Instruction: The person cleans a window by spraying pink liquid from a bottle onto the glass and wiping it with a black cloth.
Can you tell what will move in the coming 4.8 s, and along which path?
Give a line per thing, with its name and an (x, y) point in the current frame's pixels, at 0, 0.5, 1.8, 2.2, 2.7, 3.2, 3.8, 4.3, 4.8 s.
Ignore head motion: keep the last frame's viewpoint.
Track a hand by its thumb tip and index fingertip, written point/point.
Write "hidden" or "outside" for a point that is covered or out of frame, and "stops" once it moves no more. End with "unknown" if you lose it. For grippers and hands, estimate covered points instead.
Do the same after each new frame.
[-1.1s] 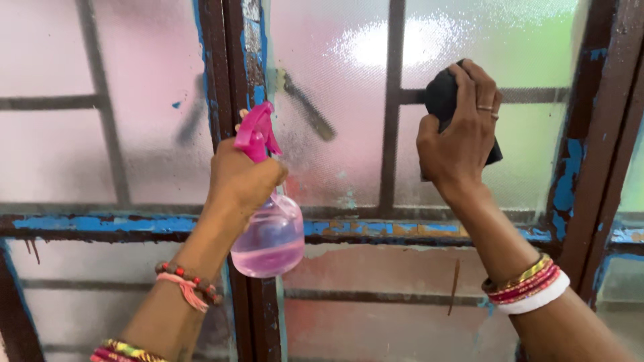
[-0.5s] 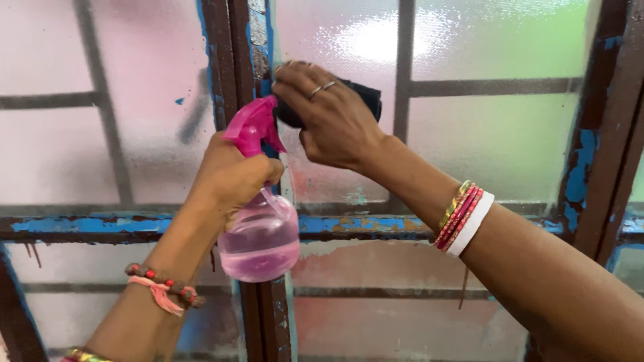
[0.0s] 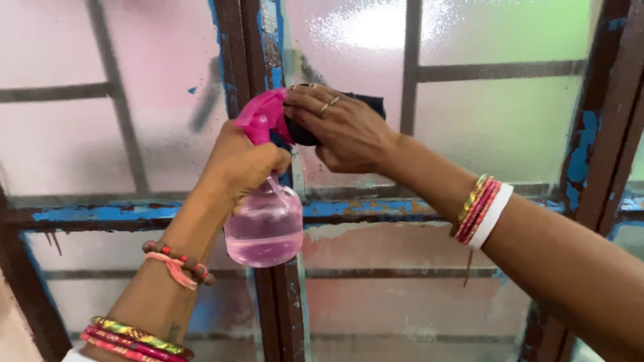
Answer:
pink spray bottle: (264, 196) (263, 222) (269, 271) (277, 276) (327, 260) (315, 262) (270, 261) (263, 278) (280, 283)
black cloth: (332, 116) (329, 140) (334, 173) (363, 137) (426, 137) (388, 132) (356, 131) (361, 137) (350, 160)
left hand: (280, 163)/(274, 159) (279, 178)/(272, 173) (283, 226)/(276, 222) (287, 230)/(281, 228) (338, 214)/(335, 207) (323, 212)/(319, 201) (281, 213)/(280, 203) (277, 233)/(274, 227) (293, 237)/(287, 232)
right hand: (323, 141)/(292, 108) (321, 160)/(286, 126) (329, 203)/(285, 180) (364, 166)/(327, 127) (416, 164)/(397, 113) (381, 155)/(362, 105) (350, 154)/(318, 111) (357, 162)/(318, 135) (352, 185)/(324, 150)

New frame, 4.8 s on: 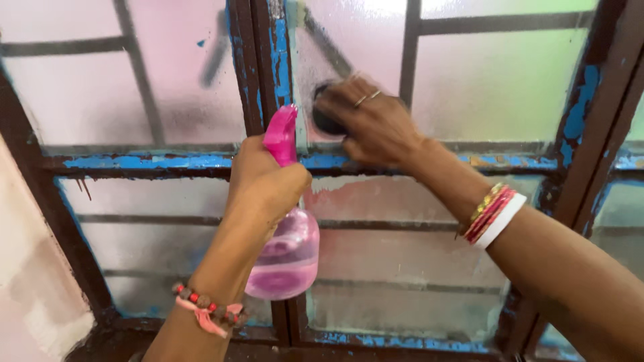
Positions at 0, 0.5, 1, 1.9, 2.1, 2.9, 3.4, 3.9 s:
pink spray bottle: (282, 216) (339, 204) (343, 219) (350, 188) (359, 180) (368, 171) (359, 182) (338, 195)
black cloth: (350, 113) (427, 111) (473, 111) (404, 111) (483, 95) (511, 80) (448, 84) (418, 82)
left hand: (294, 176)/(288, 173) (348, 164)/(337, 162) (350, 177)/(340, 176) (361, 148)/(359, 145) (371, 139)/(367, 137) (382, 127)/(381, 116) (367, 146)/(361, 143) (342, 158)/(337, 155)
right hand: (352, 137)/(325, 102) (412, 132)/(415, 73) (450, 128)/(484, 70) (396, 138)/(393, 81) (472, 116)/(480, 56) (495, 97)/(517, 36) (433, 110)/(436, 53) (404, 104)/(407, 47)

